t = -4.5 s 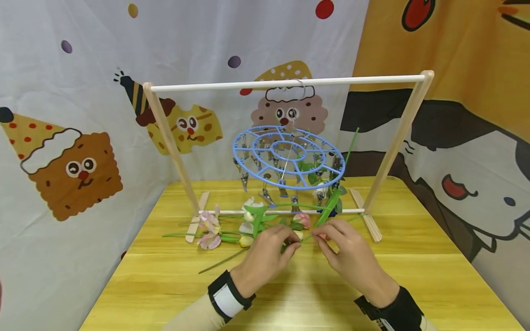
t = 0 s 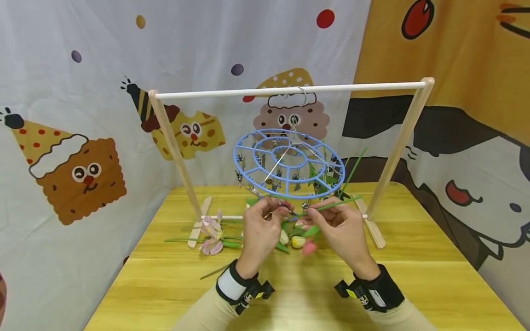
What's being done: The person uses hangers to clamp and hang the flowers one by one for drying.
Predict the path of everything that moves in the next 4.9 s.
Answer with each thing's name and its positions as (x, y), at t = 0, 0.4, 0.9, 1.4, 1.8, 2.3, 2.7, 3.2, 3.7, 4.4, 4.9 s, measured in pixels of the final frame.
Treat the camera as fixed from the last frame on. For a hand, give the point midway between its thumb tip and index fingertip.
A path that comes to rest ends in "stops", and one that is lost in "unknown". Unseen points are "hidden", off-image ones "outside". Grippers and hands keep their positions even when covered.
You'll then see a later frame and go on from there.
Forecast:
pink rose: (238, 260) (238, 260) (238, 260) (238, 260) (238, 260) (238, 260) (238, 260) (238, 260) (238, 260) (261, 247) (273, 244)
left hand: (291, 208) (292, 207) (293, 206) (294, 212) (291, 224) (276, 233) (255, 232) (244, 245) (242, 264) (248, 259) (247, 258)
right hand: (313, 213) (313, 215) (310, 215) (315, 215) (319, 214) (325, 211) (329, 214) (333, 224) (318, 250) (304, 267) (310, 256)

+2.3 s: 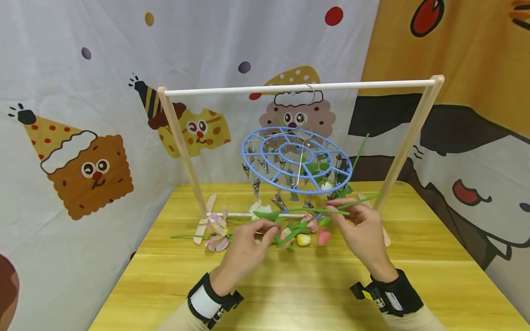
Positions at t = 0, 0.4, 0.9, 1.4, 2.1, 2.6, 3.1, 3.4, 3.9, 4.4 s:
pink rose: (246, 254) (246, 254) (246, 254) (246, 254) (274, 242) (287, 240) (289, 250) (295, 252) (308, 253) (324, 241)
left hand: (283, 230) (262, 230) (250, 243) (248, 262) (254, 256) (253, 255) (257, 263) (254, 266) (262, 261) (278, 248)
right hand: (332, 209) (336, 212) (340, 223) (324, 247) (310, 265) (316, 254) (316, 256) (316, 256) (310, 262) (298, 257)

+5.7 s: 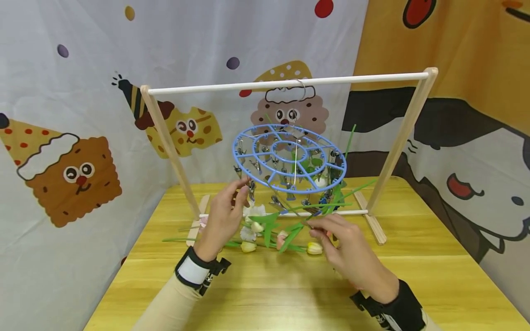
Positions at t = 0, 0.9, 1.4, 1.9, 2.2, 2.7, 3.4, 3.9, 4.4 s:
pink rose: (307, 223) (313, 230) (302, 231) (298, 223) (296, 221) (294, 219) stops
left hand: (252, 184) (269, 192) (278, 198) (286, 203) (286, 204) (285, 204) (285, 207) (287, 207) (289, 207)
right hand: (312, 231) (313, 226) (313, 221) (313, 213) stops

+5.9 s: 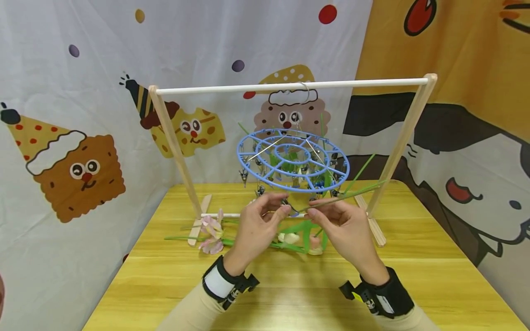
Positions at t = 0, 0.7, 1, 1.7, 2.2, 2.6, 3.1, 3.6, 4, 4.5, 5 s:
yellow tulip: (291, 247) (291, 247) (291, 247) (291, 247) (289, 248) (291, 252) (311, 255) (325, 259) (321, 253) (311, 245) (299, 248)
left hand: (293, 203) (276, 208) (256, 213) (256, 245) (272, 257) (269, 253) (266, 250) (274, 261) (267, 255) (266, 241) (276, 243)
right hand: (314, 210) (319, 225) (318, 236) (309, 256) (305, 256) (312, 260) (346, 265) (364, 268) (357, 261) (328, 250) (307, 256)

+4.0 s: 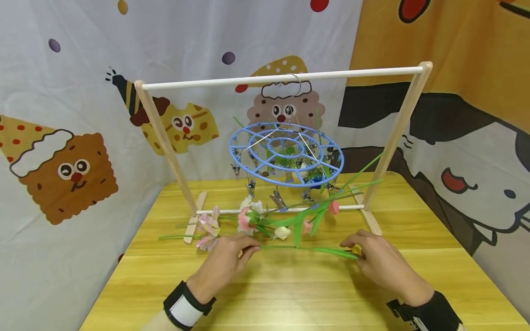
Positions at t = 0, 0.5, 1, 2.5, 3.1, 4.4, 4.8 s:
yellow tulip: (315, 249) (303, 242) (290, 244) (314, 219) (307, 224) (293, 213) (291, 209)
left hand: (263, 251) (260, 238) (270, 240) (258, 183) (268, 189) (282, 198) (282, 198)
right hand: (353, 255) (323, 246) (302, 251) (318, 227) (308, 218) (305, 205) (305, 204)

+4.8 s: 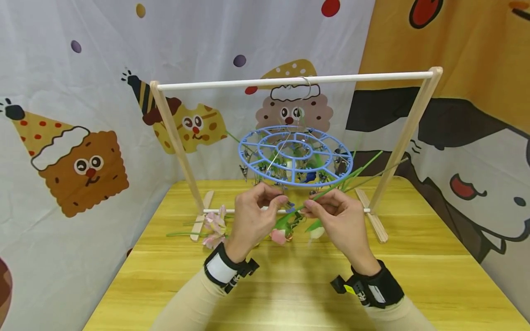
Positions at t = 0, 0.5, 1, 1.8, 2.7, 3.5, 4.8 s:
yellow tulip: (299, 209) (301, 208) (306, 205) (316, 206) (309, 206) stops
pale lilac flower sprig: (215, 228) (215, 228) (215, 228) (215, 228) (219, 231) hidden (232, 247)
left hand: (289, 198) (292, 198) (299, 199) (261, 217) (226, 223) (238, 234) (248, 238)
right hand: (312, 204) (313, 203) (318, 200) (330, 198) (321, 238) (285, 255) (308, 234)

